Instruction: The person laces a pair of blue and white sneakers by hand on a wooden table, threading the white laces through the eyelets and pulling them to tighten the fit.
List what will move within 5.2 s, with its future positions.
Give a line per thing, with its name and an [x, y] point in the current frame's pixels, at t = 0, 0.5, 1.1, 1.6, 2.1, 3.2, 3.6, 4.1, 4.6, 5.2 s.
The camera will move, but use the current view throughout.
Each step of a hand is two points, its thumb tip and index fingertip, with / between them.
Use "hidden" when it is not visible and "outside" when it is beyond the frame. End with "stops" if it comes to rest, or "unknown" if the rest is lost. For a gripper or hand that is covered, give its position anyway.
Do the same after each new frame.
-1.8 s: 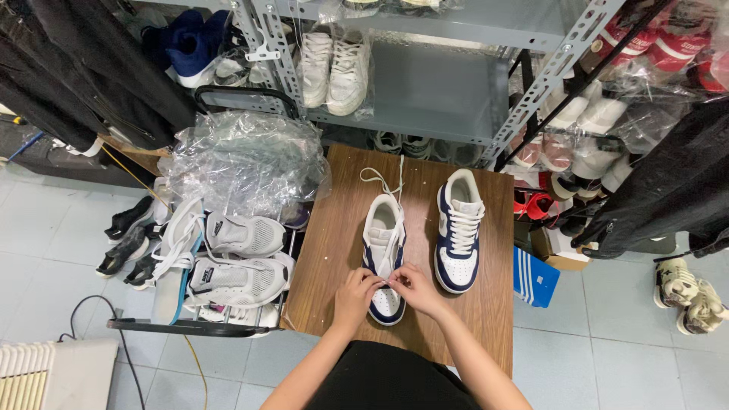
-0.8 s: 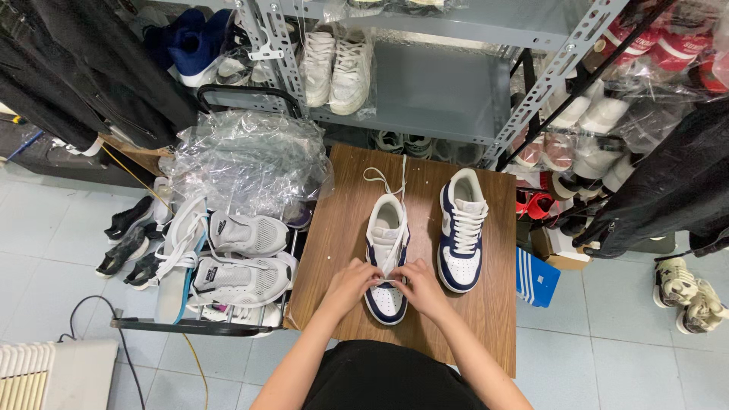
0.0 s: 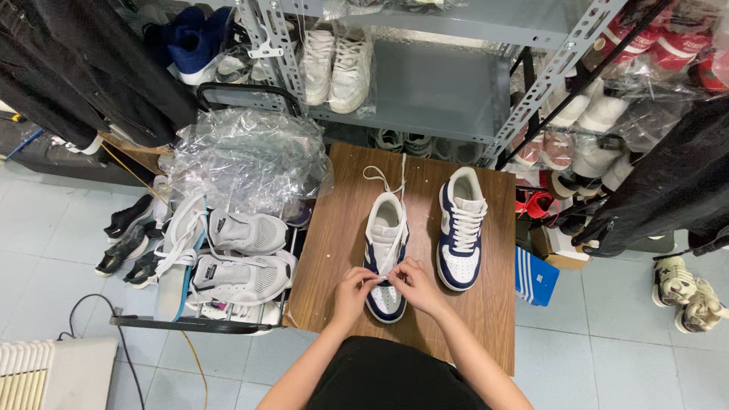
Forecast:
white shoelace: [392, 247] [394, 243] [388, 238] [388, 238] [396, 227] [396, 224] [398, 225] [382, 269] [383, 268] [386, 273]
left hand: [376, 281]/[374, 278] [377, 282]/[374, 272] [377, 287]/[376, 270] [386, 269]/[385, 262] [391, 247]/[391, 250] [395, 226]/[399, 228] [398, 231]/[401, 235] [246, 226]/[252, 231] [258, 254]/[250, 237] [380, 272]/[373, 273]
right hand: [391, 279]/[393, 278] [383, 262]/[394, 259] [384, 245]/[388, 244] [394, 243]/[396, 236] [396, 281]/[406, 258] [378, 258]/[387, 247] [380, 253]/[380, 249] [532, 268]/[534, 284] [516, 271]/[529, 280] [397, 274]/[403, 279]

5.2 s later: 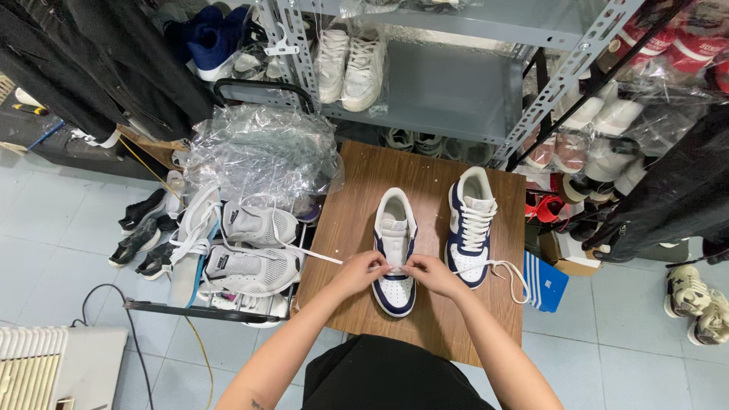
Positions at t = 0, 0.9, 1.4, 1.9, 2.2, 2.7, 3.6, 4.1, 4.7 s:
white shoelace: [393, 269] [398, 268] [408, 264] [425, 260] [413, 260] [408, 248] [399, 266] [403, 267] [406, 268]
left hand: [387, 268]/[380, 268] [391, 283]/[391, 272] [394, 275]/[392, 271] [387, 267]/[391, 274] [352, 263]/[358, 268] [404, 252]/[410, 246] [384, 268]/[383, 261] stops
right hand: [404, 270]/[410, 275] [424, 264]/[408, 268] [453, 261]/[447, 237] [535, 252]/[555, 213] [518, 264]/[519, 246] [420, 288]/[430, 277] [407, 260]/[407, 259] [395, 275]/[392, 271] [399, 272]/[406, 267]

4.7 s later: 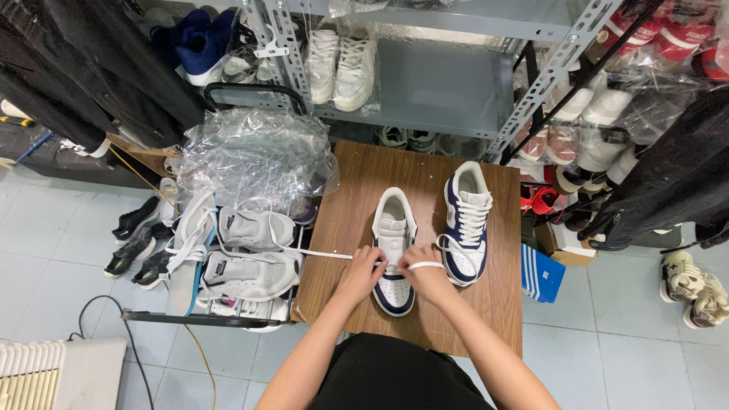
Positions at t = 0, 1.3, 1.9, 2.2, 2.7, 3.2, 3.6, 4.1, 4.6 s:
white shoelace: [404, 265] [436, 267] [419, 269] [393, 269] [359, 277] [352, 280] [368, 275] [356, 275] [391, 267]
left hand: [385, 264]/[382, 259] [431, 268]/[433, 274] [405, 267]/[406, 274] [344, 261]/[350, 276] [270, 268]/[284, 289] [274, 282]/[283, 293] [340, 269]/[339, 261] [398, 267]/[399, 262] [384, 247]/[384, 248]
right hand: [398, 269]/[404, 264] [517, 255]/[512, 263] [465, 269]/[465, 259] [486, 268]/[488, 261] [444, 275]/[445, 267] [419, 269]/[420, 266] [411, 264]/[415, 263] [405, 266]/[410, 250] [417, 265]/[413, 256]

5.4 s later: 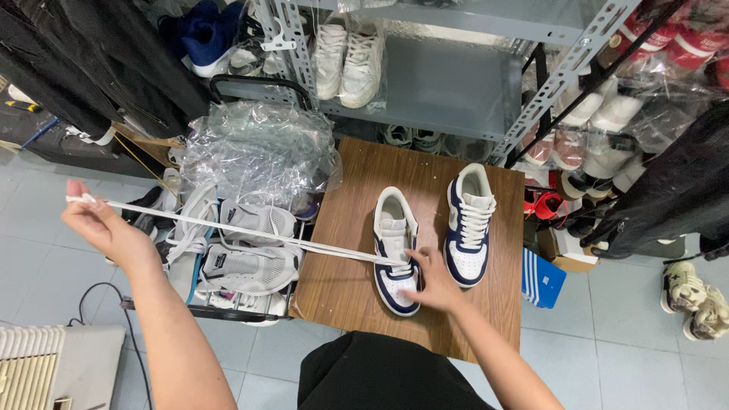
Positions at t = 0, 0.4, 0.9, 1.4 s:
blue and white sneaker: [395, 252] [390, 235] stops
white shoelace: [330, 248] [311, 221] [373, 199] [411, 244]
left hand: [98, 202]/[97, 199] [138, 162]/[137, 161] [215, 176]/[213, 172] [368, 260]/[364, 247]
right hand: [404, 295]/[410, 251] [371, 291]/[408, 244] [442, 198]/[435, 206] [523, 206]/[538, 184]

